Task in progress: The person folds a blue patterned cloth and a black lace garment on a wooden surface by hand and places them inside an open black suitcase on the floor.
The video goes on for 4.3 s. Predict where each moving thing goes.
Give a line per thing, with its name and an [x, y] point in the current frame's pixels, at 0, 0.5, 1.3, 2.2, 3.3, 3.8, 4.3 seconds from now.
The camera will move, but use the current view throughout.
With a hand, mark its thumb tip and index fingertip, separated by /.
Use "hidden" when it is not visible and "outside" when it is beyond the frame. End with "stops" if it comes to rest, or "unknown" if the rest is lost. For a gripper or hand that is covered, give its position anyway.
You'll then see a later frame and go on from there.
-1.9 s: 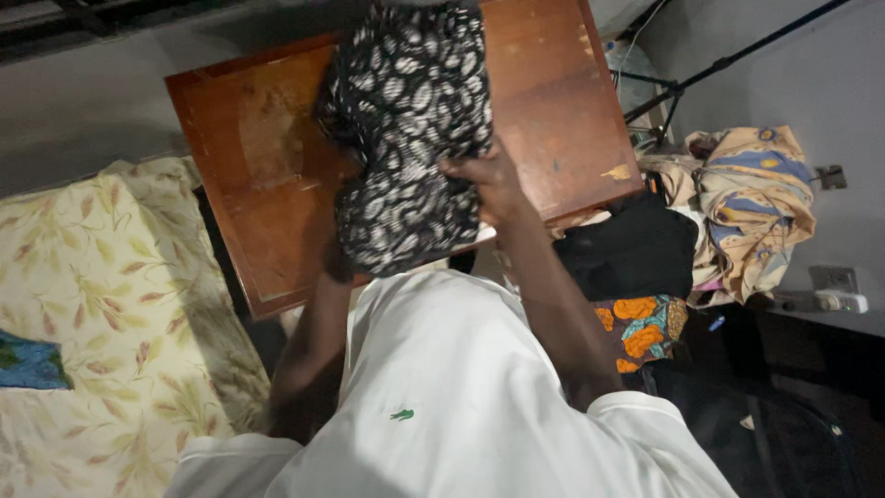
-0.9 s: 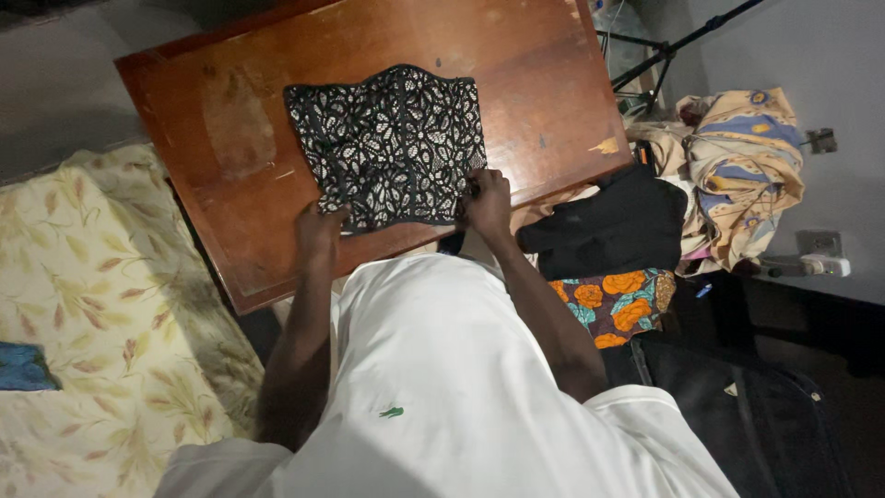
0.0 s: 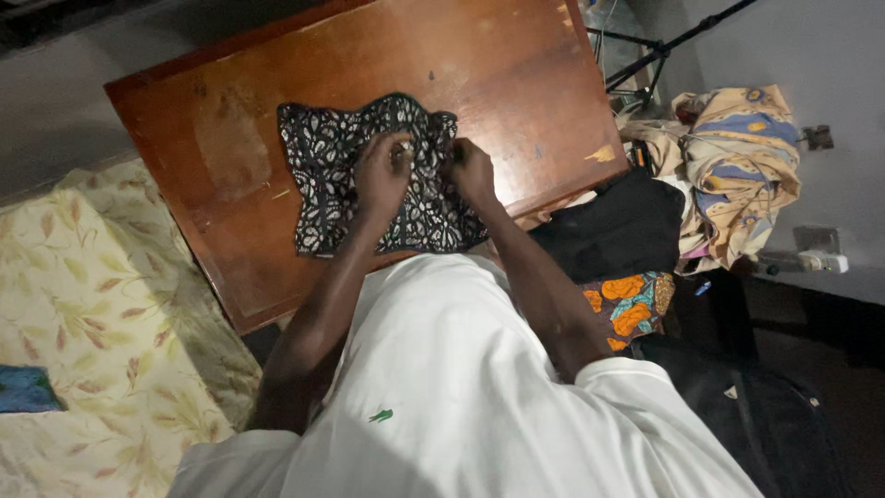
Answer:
black lace garment: [376, 177] [389, 190] [378, 184] [380, 184] [380, 182] [379, 181] [387, 187]
left hand: [407, 154]/[404, 137] [439, 179]/[433, 163] [430, 185]/[428, 175] [439, 197]/[438, 186] [428, 182]/[425, 187] [434, 182]/[428, 183] [418, 165]/[411, 173]
right hand: [444, 167]/[451, 146] [462, 195]/[466, 179] [442, 189]/[443, 186] [447, 192]/[447, 194] [436, 202]/[434, 201] [437, 204]/[436, 203] [465, 202]/[463, 204]

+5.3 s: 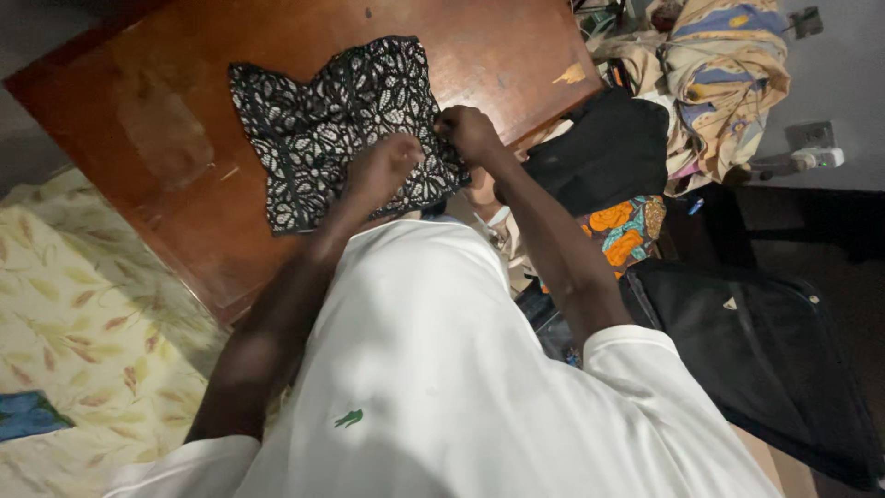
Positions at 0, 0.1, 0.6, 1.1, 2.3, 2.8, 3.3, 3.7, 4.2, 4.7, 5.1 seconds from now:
black lace garment: [348, 136] [343, 133] [342, 113] [327, 110] [321, 121] [367, 169] [347, 117] [352, 125] [353, 128] [347, 162] [362, 222]
left hand: [414, 155]/[410, 147] [431, 184]/[426, 166] [366, 188]/[376, 180] [408, 170]/[390, 155] [372, 208]/[376, 189] [293, 190]/[292, 162] [265, 97]/[269, 83] [318, 184]/[314, 176] [342, 161]/[305, 128] [308, 173]/[299, 172] [319, 228]/[319, 210]
right hand: [435, 127]/[438, 125] [435, 126]/[440, 126] [439, 153]/[433, 147] [409, 141]/[413, 142] [431, 173]/[423, 141] [435, 126]/[423, 108] [414, 71]/[405, 53] [431, 158]/[422, 143] [407, 132]/[411, 101] [401, 151]/[414, 138] [420, 229]/[426, 213]

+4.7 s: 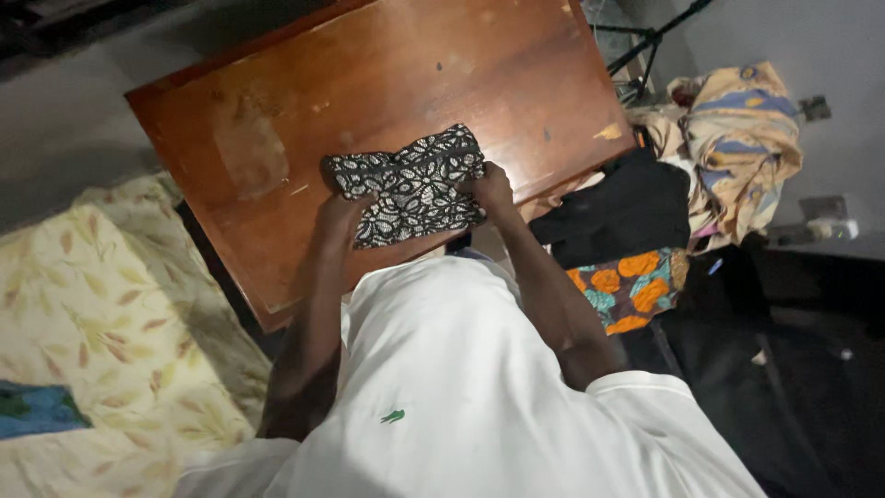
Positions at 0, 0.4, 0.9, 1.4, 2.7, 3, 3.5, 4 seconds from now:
black lace garment: [409, 190] [416, 245] [464, 307] [530, 449] [547, 485] [553, 456] [527, 448] [508, 445]
left hand: [375, 196]/[365, 194] [376, 246]/[377, 231] [424, 295]/[428, 278] [494, 438]/[500, 417] [513, 471]/[519, 443] [523, 458]/[531, 431] [505, 453]/[527, 432] [473, 444]/[488, 424]
right hand: [460, 184]/[473, 174] [469, 258]/[476, 244] [508, 338]/[523, 325] [563, 491]/[579, 482] outside [557, 482]/[572, 478] [529, 467]/[547, 452] [511, 476]/[532, 459]

